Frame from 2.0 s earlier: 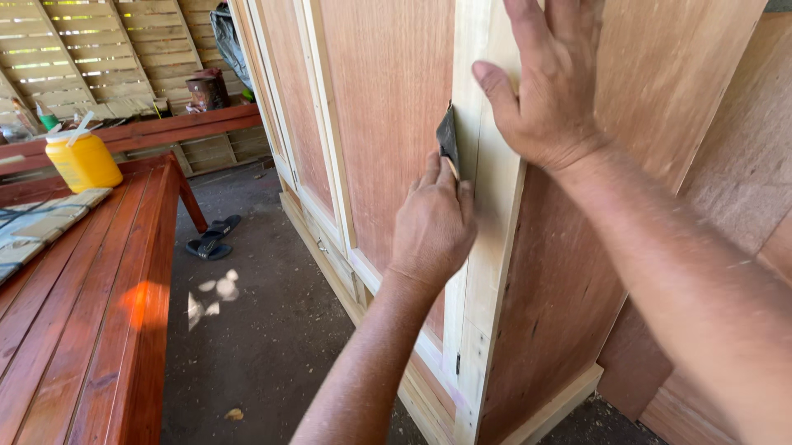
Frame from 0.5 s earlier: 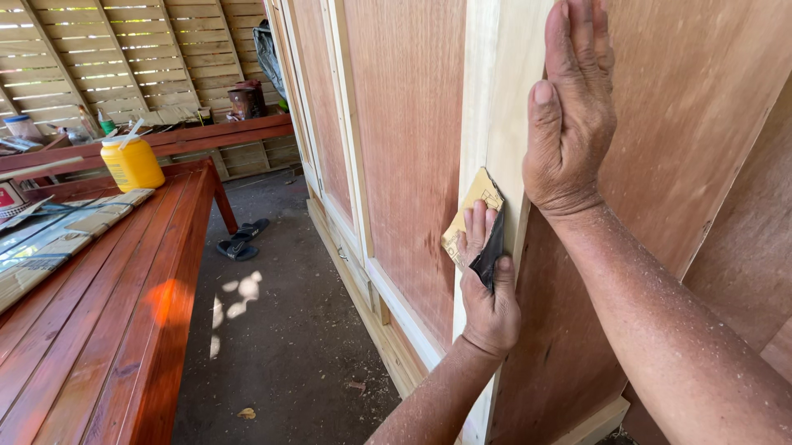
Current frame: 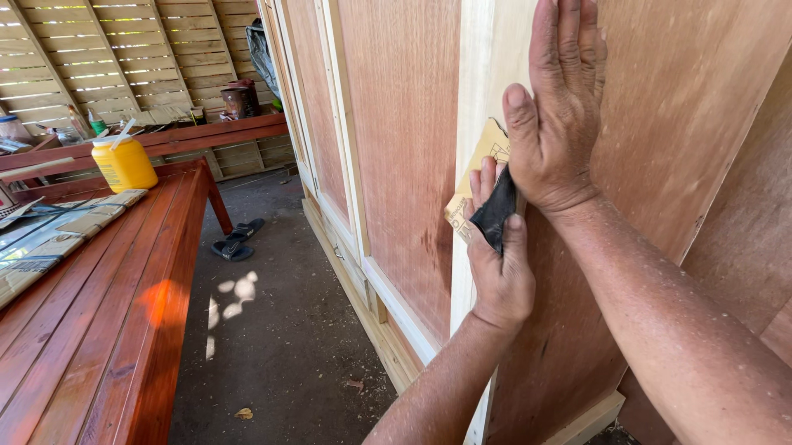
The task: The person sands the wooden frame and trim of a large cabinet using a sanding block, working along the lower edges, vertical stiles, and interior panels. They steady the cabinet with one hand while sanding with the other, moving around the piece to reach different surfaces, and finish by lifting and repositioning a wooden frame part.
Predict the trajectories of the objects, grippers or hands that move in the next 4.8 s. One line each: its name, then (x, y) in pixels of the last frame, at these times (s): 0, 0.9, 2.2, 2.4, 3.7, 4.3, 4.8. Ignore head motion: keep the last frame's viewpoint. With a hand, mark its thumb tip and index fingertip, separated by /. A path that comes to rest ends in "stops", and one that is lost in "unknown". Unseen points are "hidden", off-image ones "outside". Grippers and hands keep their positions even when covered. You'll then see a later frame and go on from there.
folded tan and black sandpaper: (484, 192) (460, 195) (437, 209) (475, 276) (433, 259) (430, 318) (431, 321)
left hand: (519, 203)/(491, 156) (483, 210)/(463, 185) (460, 218)/(465, 212) (492, 281)/(466, 251) (448, 275)/(438, 270) (441, 324)/(441, 329) (441, 322)/(438, 324)
right hand: (515, 91)/(548, 12) (495, 85)/(538, 17) (482, 108)/(469, 101) (481, 108)/(468, 103) (482, 104)/(466, 95) (475, 111)/(460, 97) (495, 125)/(468, 101)

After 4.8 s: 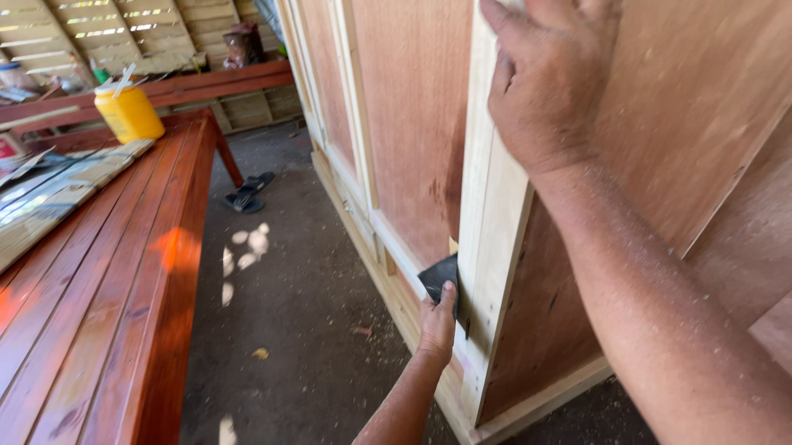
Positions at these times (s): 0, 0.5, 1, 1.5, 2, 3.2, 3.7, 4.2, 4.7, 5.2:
folded tan and black sandpaper: (441, 274) (442, 277) (441, 268) (439, 271) (438, 257) outside outside outside outside outside
left hand: (450, 276)/(448, 277) (453, 270)/(453, 267) (451, 264)/(448, 265) (449, 267)/(447, 267) (452, 256)/(447, 249) outside outside outside outside outside
right hand: (521, 48)/(490, 16) (525, 48)/(515, 59) (518, 44)/(486, 12) (505, 32)/(482, 8) (502, 28)/(477, 7) (509, 15)/outside (516, 17)/outside (514, 29)/outside (461, 12)/outside outside

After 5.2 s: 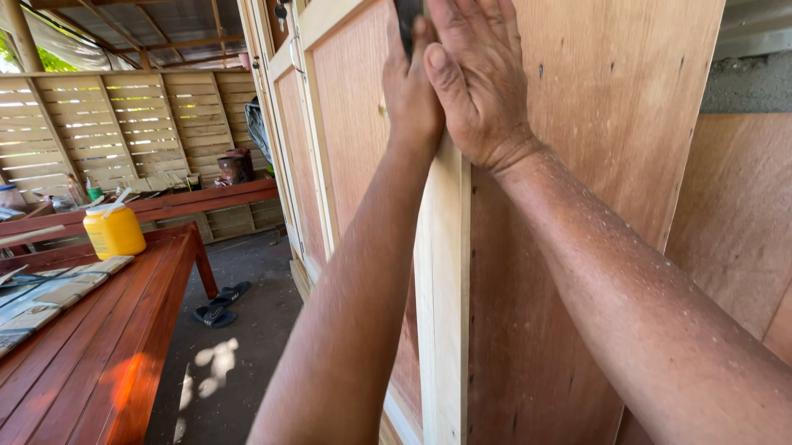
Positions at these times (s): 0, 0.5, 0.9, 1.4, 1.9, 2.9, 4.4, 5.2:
folded tan and black sandpaper: (407, 25) (406, 53) (439, 145) (454, 193) (461, 250) (467, 341) outside outside
left hand: (421, 33)/(439, 45) (436, 41)/(411, 13) (479, 173)/(470, 125) (487, 232)/(493, 178) (478, 297)/(500, 230) (486, 373)/(518, 332) outside outside
right hand: (431, 58)/outside (478, 27)/outside (489, 22)/(439, 6) (489, 20)/(430, 19) (436, 75)/(419, 64) (427, 130)/(426, 110) (435, 273)/(418, 276) (451, 299)/(428, 298)

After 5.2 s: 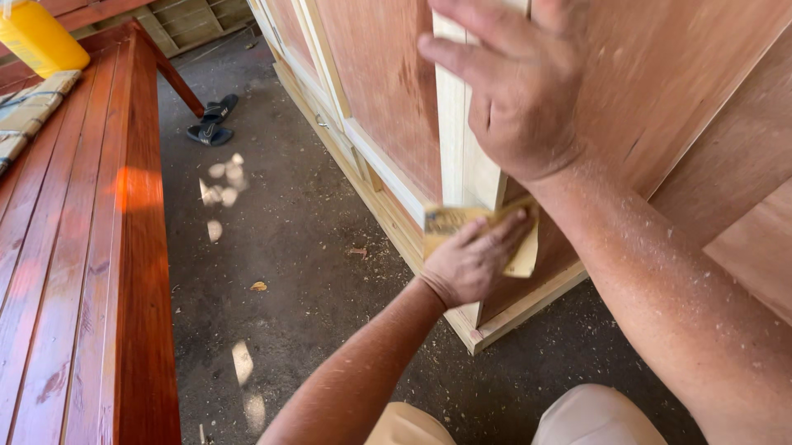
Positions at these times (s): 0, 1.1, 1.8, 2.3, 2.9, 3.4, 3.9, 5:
folded tan and black sandpaper: (483, 235) (474, 312) (442, 136) outside outside (426, 49) outside outside
left hand: (498, 272)/(522, 241) (489, 322)/(498, 303) (527, 184)/(560, 144) outside outside (447, 71)/(452, 61) outside outside
right hand: (464, 45)/(430, 51) (441, 203)/(441, 203) (468, 72)/(434, 79) outside outside outside outside outside

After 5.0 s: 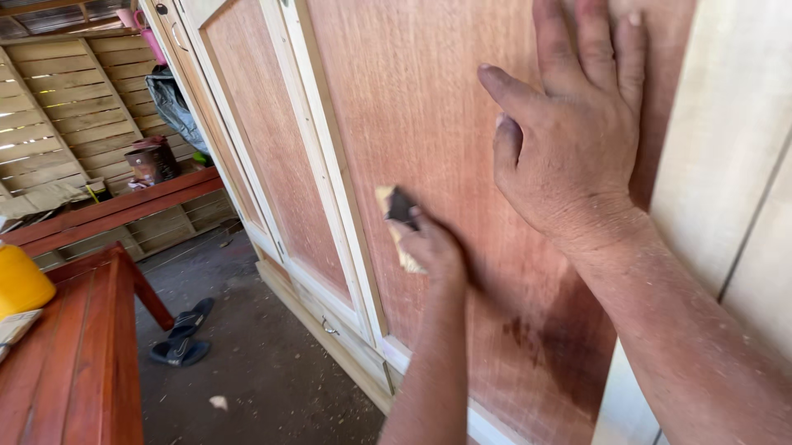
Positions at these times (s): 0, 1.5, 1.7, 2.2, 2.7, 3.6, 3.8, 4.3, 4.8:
folded tan and black sandpaper: (400, 220) (336, 134) (331, 116) (316, 114) (324, 166) (329, 227) (326, 215) (336, 230) (346, 266)
left hand: (418, 200)/(393, 199) (360, 123)/(341, 100) (354, 110)/(333, 87) (337, 112)/(306, 95) (351, 168)/(343, 165) (353, 222)/(347, 210) (354, 217)/(347, 206) (367, 241)/(357, 226) (372, 277)/(365, 267)
right hand: (515, 110)/(491, 89) (462, 123)/(450, 110) (444, 122)/(434, 115) (415, 132)/(410, 128) (399, 158)/(395, 153) (369, 223)/(346, 188) (356, 218)/(343, 176) (357, 238)/(353, 202) (360, 248)/(354, 220)

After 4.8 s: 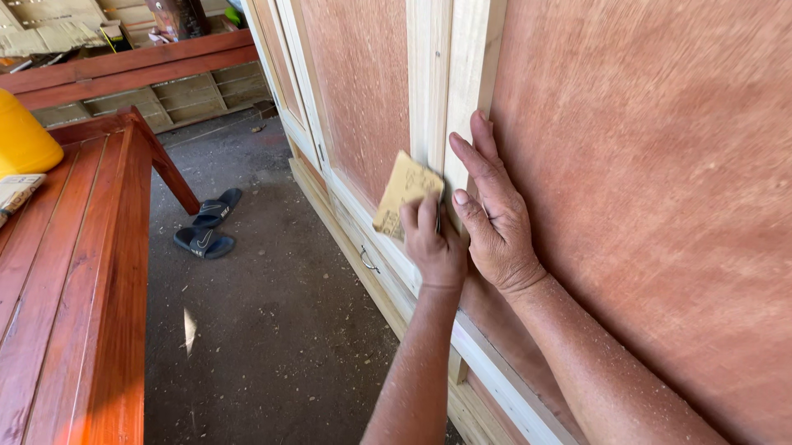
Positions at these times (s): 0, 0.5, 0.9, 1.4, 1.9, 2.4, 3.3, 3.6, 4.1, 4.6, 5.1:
folded tan and black sandpaper: (408, 197) (410, 213) (410, 225) (411, 236) (411, 295) (410, 195) (412, 265) (409, 155) (406, 78) (418, 79) (426, 49)
left hand: (441, 218)/(435, 203) (436, 243)/(436, 225) (436, 251)/(436, 235) (437, 258)/(436, 246) (418, 290)/(403, 282) (429, 203)/(424, 179) (408, 256)/(415, 251) (408, 173)/(420, 173) (399, 87)/(418, 96) (451, 112)/(431, 76) (456, 81)/(447, 38)
right hand: (455, 187)/(453, 136) (456, 188)/(438, 157) (453, 192)/(428, 174) (447, 190)/(424, 179) (440, 194)/(420, 186) (435, 198)/(416, 188) (437, 194)/(416, 185) (442, 193)/(423, 170) (447, 193)/(469, 132) (470, 189)/(468, 135) (469, 189)/(477, 136)

